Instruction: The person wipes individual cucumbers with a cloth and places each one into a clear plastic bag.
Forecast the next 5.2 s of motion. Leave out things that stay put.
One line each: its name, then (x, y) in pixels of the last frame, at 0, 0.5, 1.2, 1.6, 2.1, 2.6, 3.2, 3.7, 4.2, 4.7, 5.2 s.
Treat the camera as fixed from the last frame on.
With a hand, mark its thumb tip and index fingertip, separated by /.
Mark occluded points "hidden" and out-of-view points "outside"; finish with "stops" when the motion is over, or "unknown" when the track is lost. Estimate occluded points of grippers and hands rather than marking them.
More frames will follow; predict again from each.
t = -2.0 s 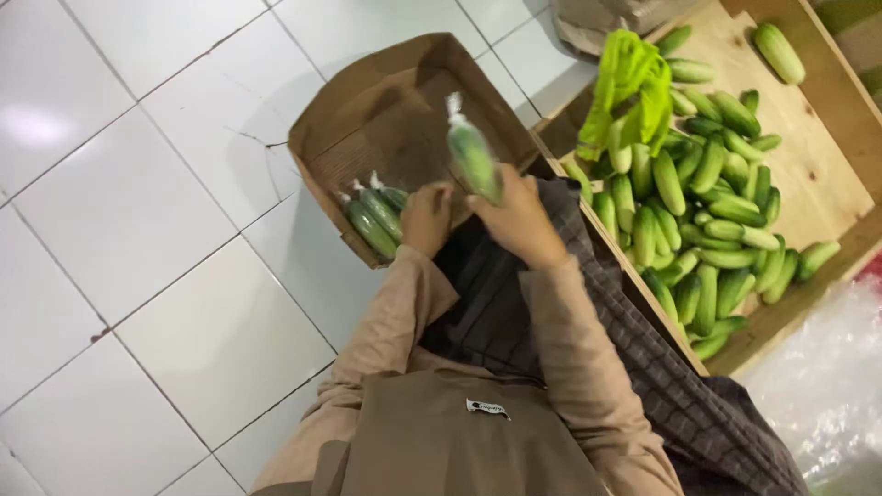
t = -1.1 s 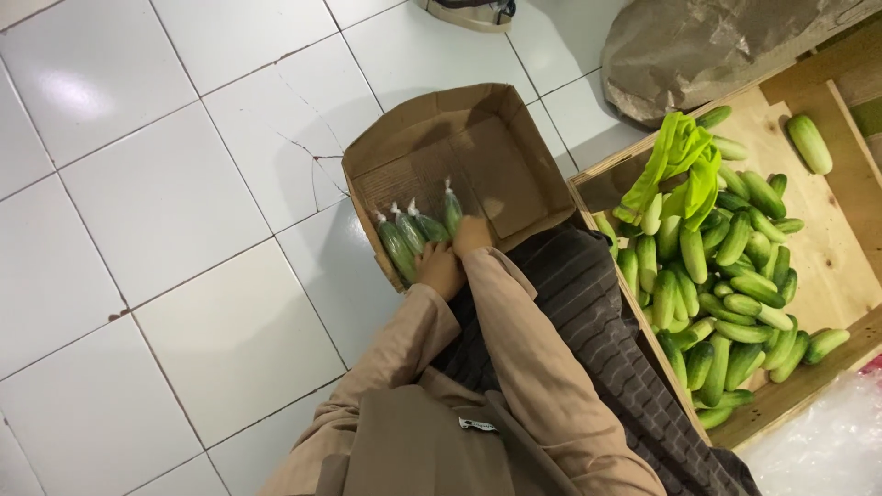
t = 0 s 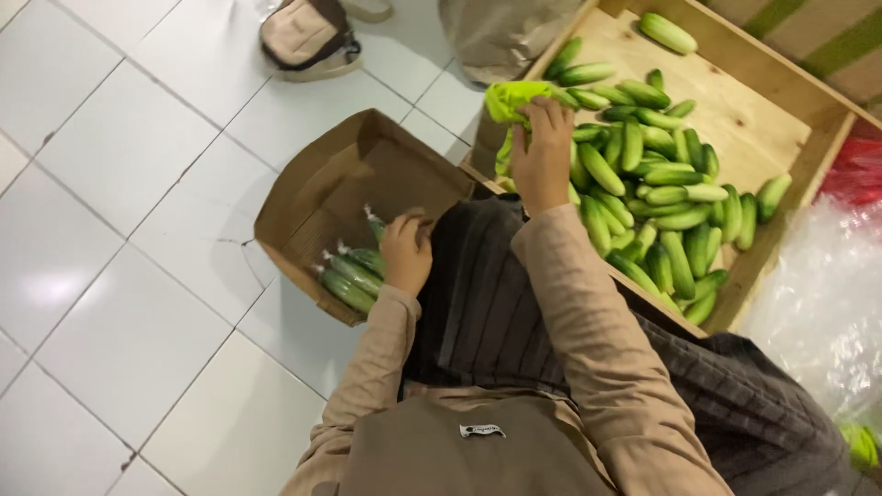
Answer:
lime green cloth: (515, 110) (654, 251) (653, 279) (660, 258) (665, 272) (674, 260) (684, 269) (662, 256) (662, 249) (648, 284) (662, 266)
pale green cucumber: hidden hidden (621, 219) (660, 245) (651, 267) (661, 263) (672, 271) (643, 261) (629, 265) (651, 276) (632, 269)
left hand: (426, 233)/(425, 219) (598, 210)/(601, 201) (616, 232)/(618, 213) (647, 237)/(654, 242) (656, 278)/(660, 273) (655, 250)/(663, 251) (679, 281)/(671, 257) (649, 244)/(649, 261) (635, 234)/(640, 237) (663, 270)/(661, 262) (645, 249)/(647, 259)
right hand: (520, 123)/(519, 113) (685, 247)/(696, 240) (682, 281)/(689, 275) (656, 275)/(674, 254) (681, 244)/(684, 245) (674, 258)/(718, 247) (721, 250)/(694, 257) (673, 259)/(710, 235) (663, 259)/(695, 236) (704, 248)/(680, 268) (677, 257)/(707, 243)

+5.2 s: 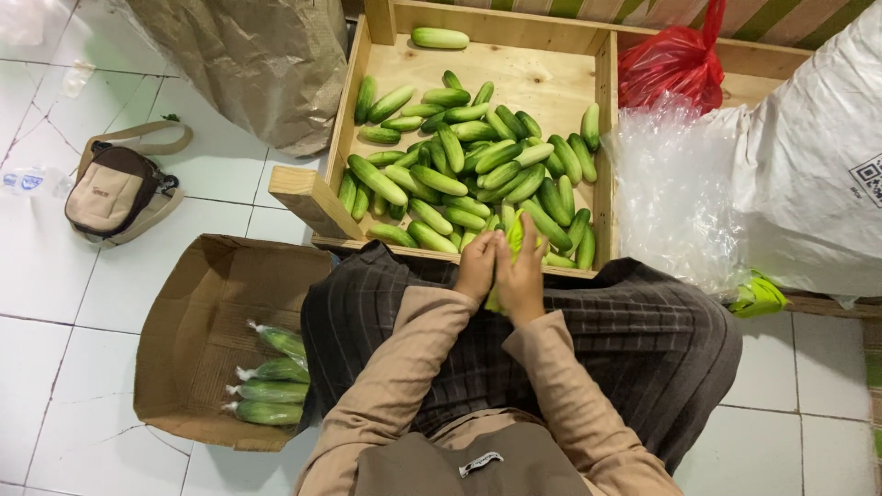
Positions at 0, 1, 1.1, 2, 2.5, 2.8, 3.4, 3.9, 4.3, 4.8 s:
pale green cucumber: (498, 255) (510, 256) (515, 251) (510, 260) (500, 262) (511, 268) (494, 255) (508, 260) (496, 257) (496, 252)
left hand: (497, 233)/(506, 240) (522, 246)/(518, 240) (527, 254)/(519, 239) (516, 242)/(517, 241) (503, 233)/(510, 238) (525, 251)/(519, 240) (492, 228)/(501, 229) (516, 239)/(518, 230) (496, 230)/(507, 235) (489, 226)/(492, 225)
right hand: (502, 239)/(524, 212) (524, 214)/(518, 235) (540, 212)/(530, 233) (525, 218)/(513, 232) (516, 230)/(517, 211) (539, 215)/(529, 240) (498, 235)/(508, 207) (537, 215)/(521, 231) (502, 235)/(521, 208) (509, 227)/(513, 216)

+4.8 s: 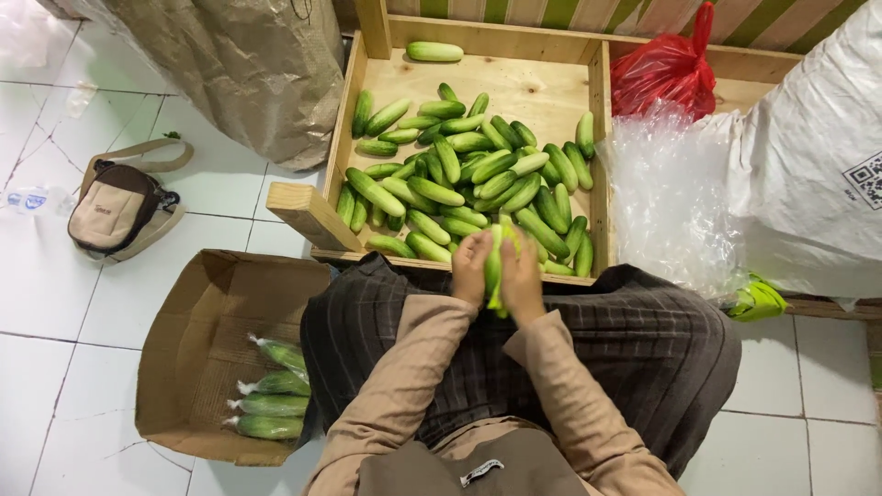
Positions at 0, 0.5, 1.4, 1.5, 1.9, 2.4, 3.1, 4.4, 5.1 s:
lime green cloth: (507, 251) (511, 260) (520, 258) (520, 256) (504, 266) (501, 269) (505, 294) (515, 233) (497, 247)
pale green cucumber: (493, 262) (500, 269) (511, 259) (509, 257) (495, 266) (490, 267) (488, 244) (495, 255) (488, 255)
left hand: (486, 236)/(489, 235) (501, 246)/(509, 244) (526, 254)/(519, 245) (520, 250)/(516, 241) (494, 236)/(499, 241) (490, 234)/(496, 236) (492, 234)/(506, 241) (489, 232)/(504, 229) (491, 233)/(497, 220)
right hand: (504, 237)/(509, 225) (512, 236)/(516, 228) (533, 223)/(528, 245) (535, 224)/(525, 243) (506, 246)/(506, 253) (498, 245)/(486, 250) (518, 257)/(500, 273) (511, 213)/(509, 222) (488, 234)/(493, 210)

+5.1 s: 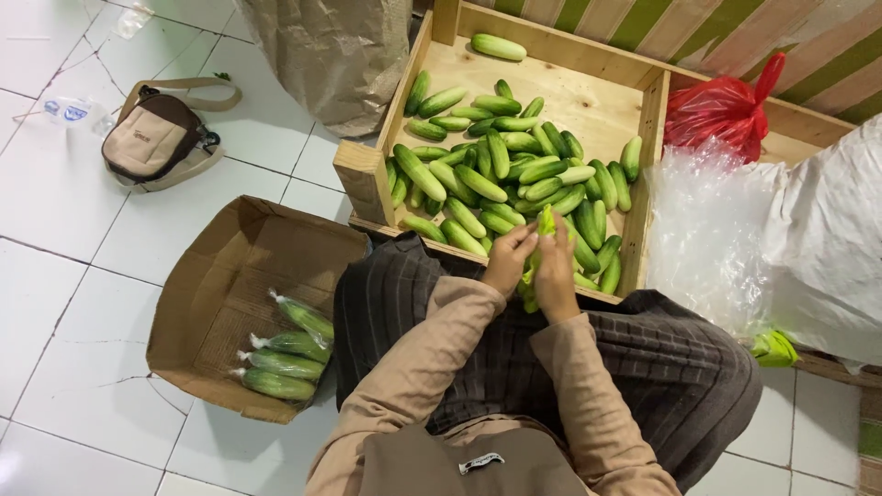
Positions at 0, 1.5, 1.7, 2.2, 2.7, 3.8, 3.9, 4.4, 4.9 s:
lime green cloth: (537, 248) (448, 196) (381, 176) (362, 168) stops
pale green cucumber: (529, 254) (383, 214) (349, 225) (352, 220) (465, 243) (638, 306) (638, 306) (667, 311) (685, 322)
clear plastic bag: hidden hidden hidden hidden hidden hidden hidden (696, 247) (622, 302)
left hand: (537, 233)/(544, 221) (380, 202)/(368, 189) (341, 220)/(332, 206) (344, 216)/(334, 205) (464, 237)/(450, 212) (642, 248)/(649, 243) (650, 245)/(661, 239) (694, 237)/(696, 217) (590, 297)/(608, 283)
right hand: (547, 231)/(550, 209) (443, 198)/(458, 160) (368, 156)/(388, 132) (356, 144)/(379, 108) (495, 271)/(492, 239) (620, 304)/(625, 303) (620, 304)/(626, 303) (645, 301)/(645, 302) (653, 303)/(666, 307)

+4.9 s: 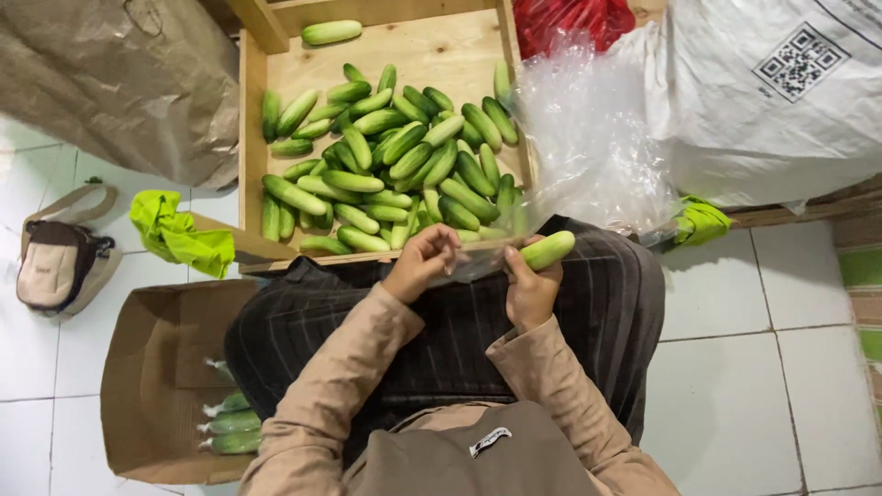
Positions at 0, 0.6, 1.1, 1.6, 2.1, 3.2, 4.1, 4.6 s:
pale green cucumber: (546, 252) (465, 238) (402, 227) (355, 234) (353, 242) (334, 255) (343, 257) (359, 262)
clear plastic bag: (480, 256) (389, 206) (362, 228) (358, 234) (352, 248) (300, 208) (305, 220) (354, 226)
left hand: (450, 263)/(460, 243) (388, 223)/(396, 223) (336, 222)/(337, 216) (363, 230)/(360, 218) (383, 256)/(384, 223) (299, 206)/(331, 206) (292, 203)/(321, 202) (370, 217)/(380, 225)
right hand: (508, 246)/(524, 244) (438, 246)/(459, 232) (395, 258)/(418, 204) (357, 249)/(354, 212) (320, 262)/(320, 215) (372, 254)/(375, 221) (368, 283)/(351, 277) (351, 213)/(354, 182)

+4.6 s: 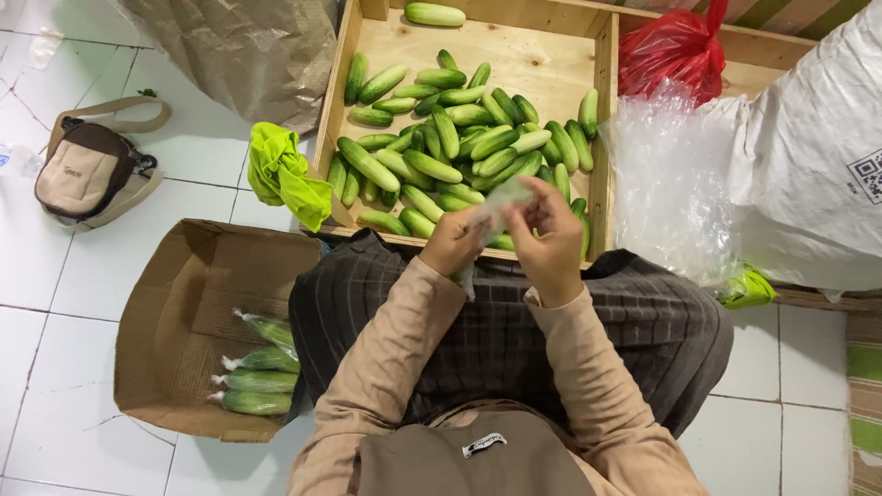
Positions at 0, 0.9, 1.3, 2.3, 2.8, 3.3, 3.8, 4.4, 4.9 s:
pale green cucumber: (469, 255) (469, 263) (469, 251) (501, 256) (496, 256) hidden hidden (544, 276) (511, 237)
clear plastic bag: (489, 220) (458, 222) (452, 203) (529, 263) (525, 268) (512, 267) (510, 247) (541, 272) (507, 233)
left hand: (493, 214)/(500, 224) (462, 204)/(467, 241) (452, 196)/(470, 225) (527, 248)/(512, 280) (531, 252)/(516, 272) (505, 276)/(500, 270) (511, 249)/(511, 244) (524, 231)/(519, 230) (506, 221)/(497, 215)
right hand: (509, 209)/(523, 180) (454, 293)/(450, 271) (467, 267)/(463, 251) (543, 241)/(534, 244) (526, 274)/(527, 254) (538, 267)/(533, 286) (508, 238)/(503, 235) (514, 262)/(517, 263) (489, 249)/(491, 243)

